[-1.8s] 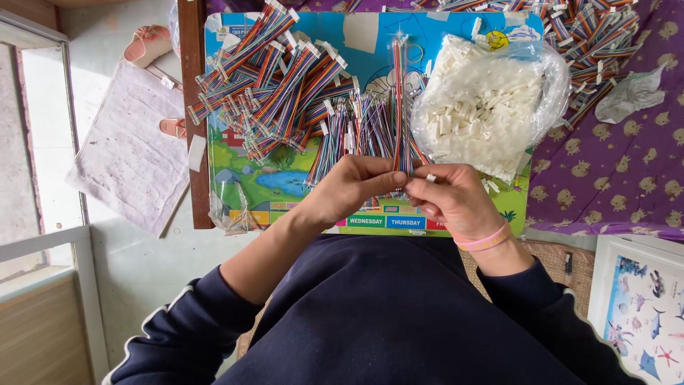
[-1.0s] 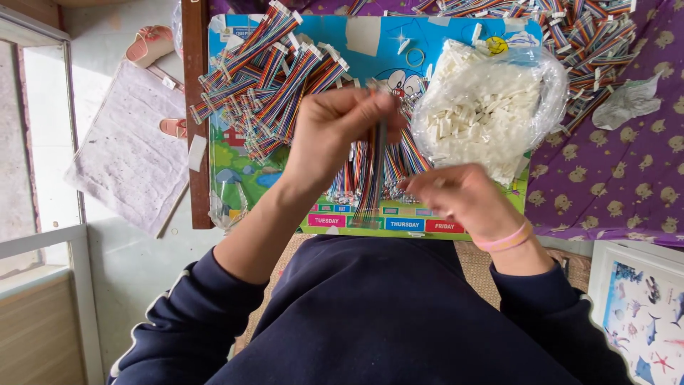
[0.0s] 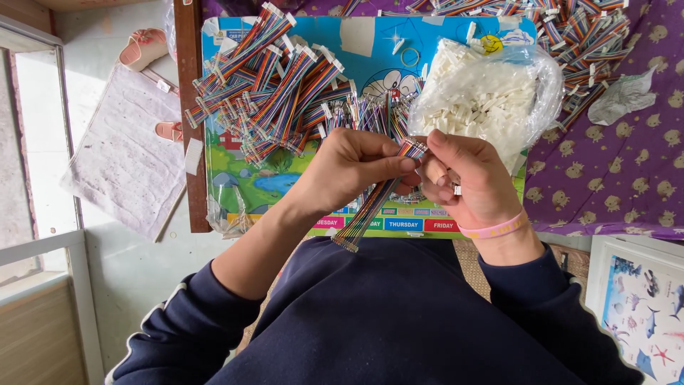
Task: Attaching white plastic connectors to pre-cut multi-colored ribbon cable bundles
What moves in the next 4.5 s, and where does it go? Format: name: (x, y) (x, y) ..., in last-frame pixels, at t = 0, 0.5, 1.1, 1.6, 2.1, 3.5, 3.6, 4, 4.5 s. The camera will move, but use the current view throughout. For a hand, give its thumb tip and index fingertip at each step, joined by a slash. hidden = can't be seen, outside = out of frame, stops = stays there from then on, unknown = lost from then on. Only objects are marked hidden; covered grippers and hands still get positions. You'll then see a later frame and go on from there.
multicolored ribbon cable: (378, 197) (382, 201) (378, 192) (368, 203) (357, 206) (345, 204) (345, 204) (347, 207) (346, 212)
handful of white plastic connectors: (456, 189) (458, 186) (455, 181) (461, 203) (462, 212) (471, 215) (470, 215) (466, 219) (463, 224)
white plastic connector: hidden hidden hidden hidden (407, 173) (417, 193) (416, 192) (414, 199) (411, 196)
left hand: (414, 164)/(414, 174) (423, 176)/(421, 182) (416, 157)/(416, 171) (417, 186)/(415, 195) (410, 194)/(411, 203) (403, 204)/(401, 208) (402, 204)/(400, 207) (402, 205)/(402, 210) (401, 206)/(399, 215)
right hand: (431, 134)/(423, 165) (430, 135)/(436, 170) (467, 132)/(409, 135) (423, 173)/(413, 160) (417, 188)/(408, 169) (423, 200)/(416, 185) (421, 199)/(415, 185) (418, 205)/(414, 194) (412, 201)/(412, 192)

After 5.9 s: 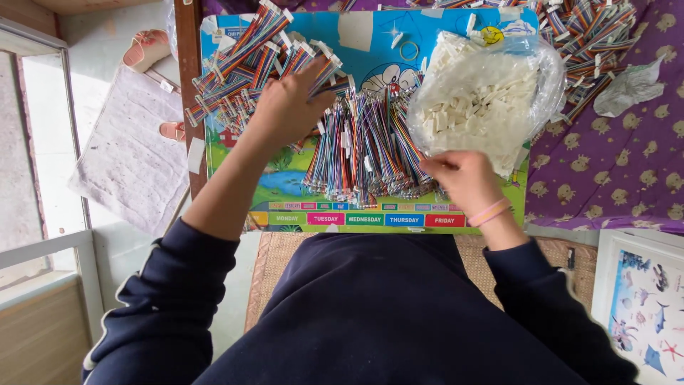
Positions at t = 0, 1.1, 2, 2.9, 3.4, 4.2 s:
multicolored ribbon cable: hidden (420, 103) (388, 188) (359, 192) (355, 202) (345, 202)
handful of white plastic connectors: hidden (452, 221) hidden (444, 178) (441, 197) (459, 202)
left hand: (333, 97)/(324, 58) (422, 174)/(422, 192) (428, 162)/(422, 177) (396, 166)/(399, 173) (402, 191)/(406, 191) (401, 203)/(401, 204)
right hand: (420, 166)/(423, 165) (415, 176)/(415, 189) (427, 129)/(422, 147) (428, 161)/(419, 147) (419, 181)/(404, 167) (423, 188)/(412, 177)

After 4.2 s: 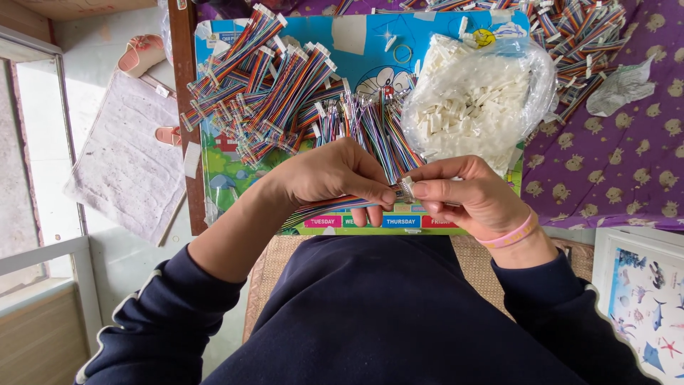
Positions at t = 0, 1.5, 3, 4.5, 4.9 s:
right hand: (418, 190)/(406, 178) (409, 194)/(403, 185) (416, 187)/(407, 176) (418, 204)/(403, 189) (413, 206)/(401, 191)

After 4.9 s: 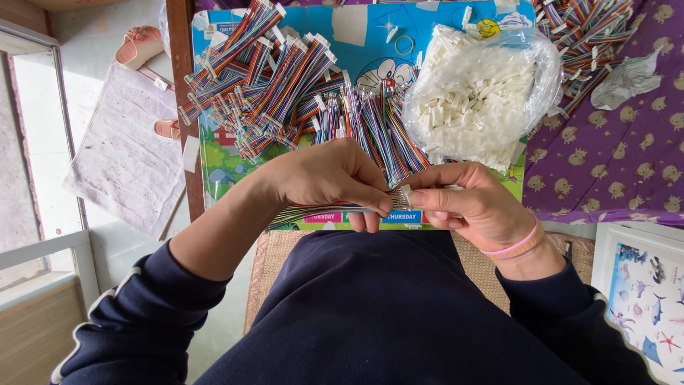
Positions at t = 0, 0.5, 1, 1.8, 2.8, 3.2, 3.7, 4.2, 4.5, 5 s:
multicolored ribbon cable: (331, 207) (332, 208) (330, 211) (332, 199) (315, 79) stops
multicolored ribbon cable: hidden hidden hidden hidden (406, 138) (399, 129) (398, 115) (370, 145) (375, 203) (373, 212)
white plastic connector: (405, 197) (404, 196) (400, 188) (399, 177) (331, 28) stops
left hand: (391, 211)/(397, 213) (389, 209)/(395, 208) (391, 196)/(389, 208) (387, 182)/(382, 204) (392, 157)/(404, 169) (402, 157)/(403, 167) (407, 173)/(402, 194) (356, 75)/(375, 80) (422, 162)/(412, 175) (417, 172)/(415, 181)
right hand: (413, 202)/(400, 187) (411, 201)/(399, 187) (403, 191)/(400, 180) (399, 180)/(399, 172) (428, 166)/(423, 173) (414, 189)/(415, 213) (402, 202)/(406, 222) (387, 215)/(364, 221) (429, 141)/(426, 164) (422, 138)/(416, 155)

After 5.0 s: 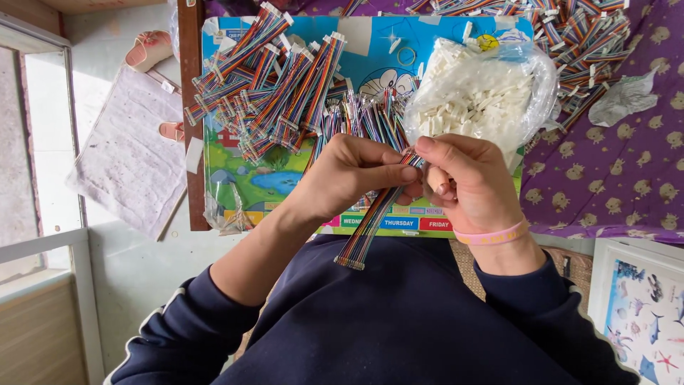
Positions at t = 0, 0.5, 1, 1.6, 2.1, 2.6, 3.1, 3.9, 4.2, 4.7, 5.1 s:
multicolored ribbon cable: (374, 212) (370, 203) (360, 195) (350, 177) (355, 206) (349, 205) (338, 202) (326, 202) (323, 202) stops
handful of white plastic connectors: hidden hidden hidden (437, 177) (438, 209) (446, 211) (456, 215) (450, 217) (449, 219) hidden hidden
white plastic connector: hidden hidden hidden hidden hidden (400, 176) (408, 193) (404, 195) (400, 193) (399, 186) (393, 188)
left hand: (419, 174)/(417, 183) (415, 173)/(414, 179) (412, 167)/(411, 175) (392, 146)/(398, 153) (402, 193)/(403, 197) (402, 198)/(404, 201) (393, 208)/(392, 210) (388, 209)/(389, 210) (385, 205)/(386, 210) (384, 198)/(382, 207) (386, 197)/(380, 209)
right hand: (424, 142)/(418, 158) (430, 129)/(419, 164) (420, 134)/(424, 170) (431, 161)/(412, 141) (416, 189)/(406, 172) (413, 197)/(403, 176) (421, 198)/(406, 185) (415, 200)/(400, 185) (410, 199)/(397, 183) (406, 193)/(399, 180) (394, 195)/(393, 185)

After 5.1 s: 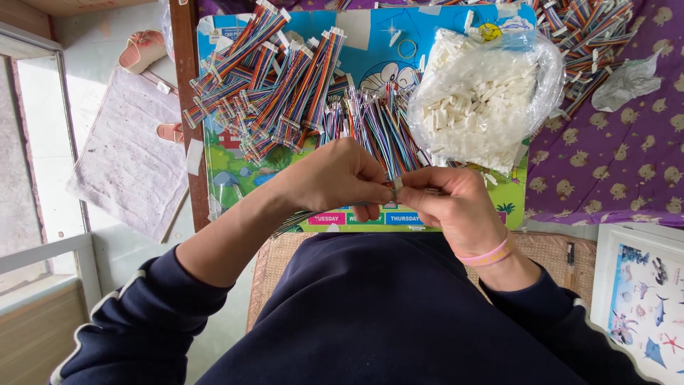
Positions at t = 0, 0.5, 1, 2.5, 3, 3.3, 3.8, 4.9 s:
multicolored ribbon cable: (329, 207) (327, 196) (338, 173) (360, 30) stops
multicolored ribbon cable: hidden hidden hidden (409, 109) (400, 85) (394, 108) (398, 185) (380, 180)
white plastic connector: (398, 188) (395, 179) (403, 167) (352, 16) stops
left hand: (391, 198)/(385, 210) (387, 185)/(379, 207) (379, 167)/(368, 182) (439, 138)/(438, 163) (429, 111)/(426, 131) (382, 28)/(399, 36) (443, 141)/(442, 152) (427, 158)/(427, 167)
right hand: (398, 194)/(396, 184) (395, 184)/(393, 177) (410, 166)/(408, 163) (423, 176)/(439, 192) (417, 163)/(429, 178) (415, 181)/(429, 202) (438, 114)/(429, 135) (425, 147)/(410, 135)

